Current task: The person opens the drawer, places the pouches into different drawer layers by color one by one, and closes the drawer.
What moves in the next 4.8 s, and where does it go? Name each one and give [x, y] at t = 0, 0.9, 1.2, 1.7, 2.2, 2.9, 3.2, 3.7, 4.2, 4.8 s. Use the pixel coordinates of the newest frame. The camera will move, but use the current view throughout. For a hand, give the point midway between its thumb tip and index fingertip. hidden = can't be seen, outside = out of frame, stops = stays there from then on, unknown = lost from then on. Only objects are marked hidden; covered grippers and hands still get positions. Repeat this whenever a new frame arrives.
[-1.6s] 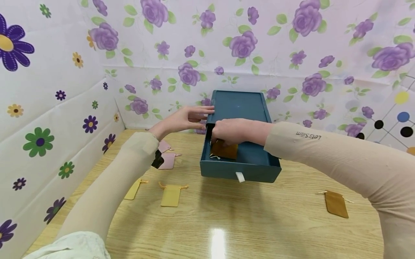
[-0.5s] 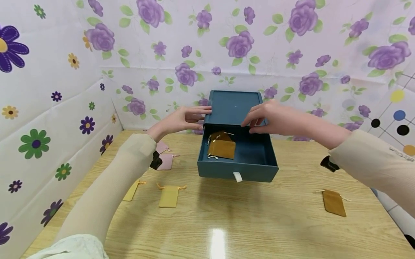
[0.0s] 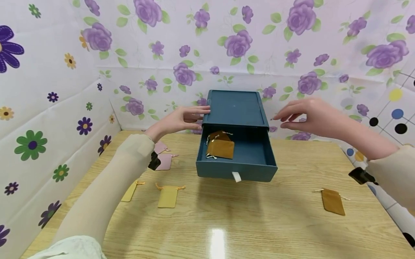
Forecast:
brown drawstring pouch: [333, 202] [333, 202] [333, 202] [333, 202] [333, 202] [333, 203] [333, 202] [332, 203] [332, 201] [319, 192]
right hand: [275, 125] [315, 151] [319, 160] [325, 173] [323, 184] [322, 194] [322, 194] [322, 193] [320, 191] [310, 182]

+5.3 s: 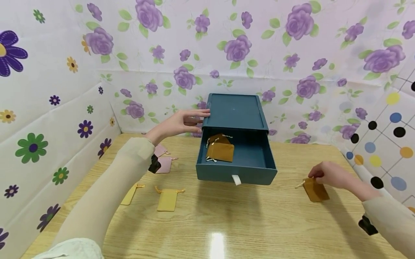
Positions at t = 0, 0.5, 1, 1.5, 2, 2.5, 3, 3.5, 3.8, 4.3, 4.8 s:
brown drawstring pouch: [316, 190] [310, 178] [304, 160] [298, 139] [284, 127] [259, 126] [232, 141] [219, 147] [218, 151] stops
right hand: [306, 178] [302, 168] [296, 151] [292, 129] [279, 117] [253, 115] [224, 128] [211, 135] [210, 140] [208, 143] [210, 146]

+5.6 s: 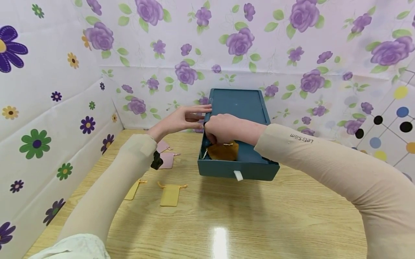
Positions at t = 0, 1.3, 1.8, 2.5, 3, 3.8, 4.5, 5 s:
right hand: [212, 144] [211, 143] [216, 138] [239, 144] [247, 163] [241, 180] [238, 178] [238, 171]

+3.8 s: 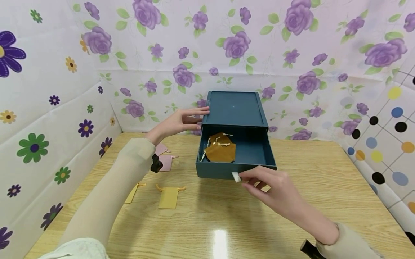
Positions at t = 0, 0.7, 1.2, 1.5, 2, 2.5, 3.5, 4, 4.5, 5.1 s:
teal drawer with white pull tab: [237, 160] [236, 160] [236, 157] [235, 154] [235, 148] [234, 143] [234, 135] stops
right hand: [238, 181] [236, 179] [235, 172] [234, 166] [232, 158] [232, 150] [231, 139] stops

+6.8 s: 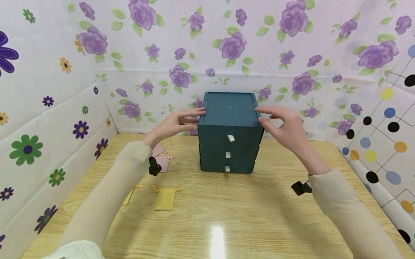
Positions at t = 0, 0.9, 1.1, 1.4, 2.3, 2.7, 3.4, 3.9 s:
left hand: [199, 119] [196, 118] [193, 118] [188, 124] [174, 153] [186, 161] [214, 166] [222, 158]

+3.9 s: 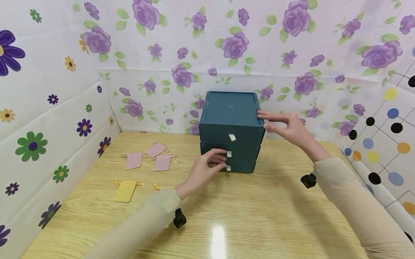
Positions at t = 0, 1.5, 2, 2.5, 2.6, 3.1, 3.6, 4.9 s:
teal drawer with white pull tab: [230, 151] [231, 151] [231, 151] [231, 154] [231, 155] [231, 159] [231, 163] [231, 176]
left hand: [224, 158] [227, 154] [227, 154] [227, 158] [227, 159] [227, 167] [227, 177] [227, 200]

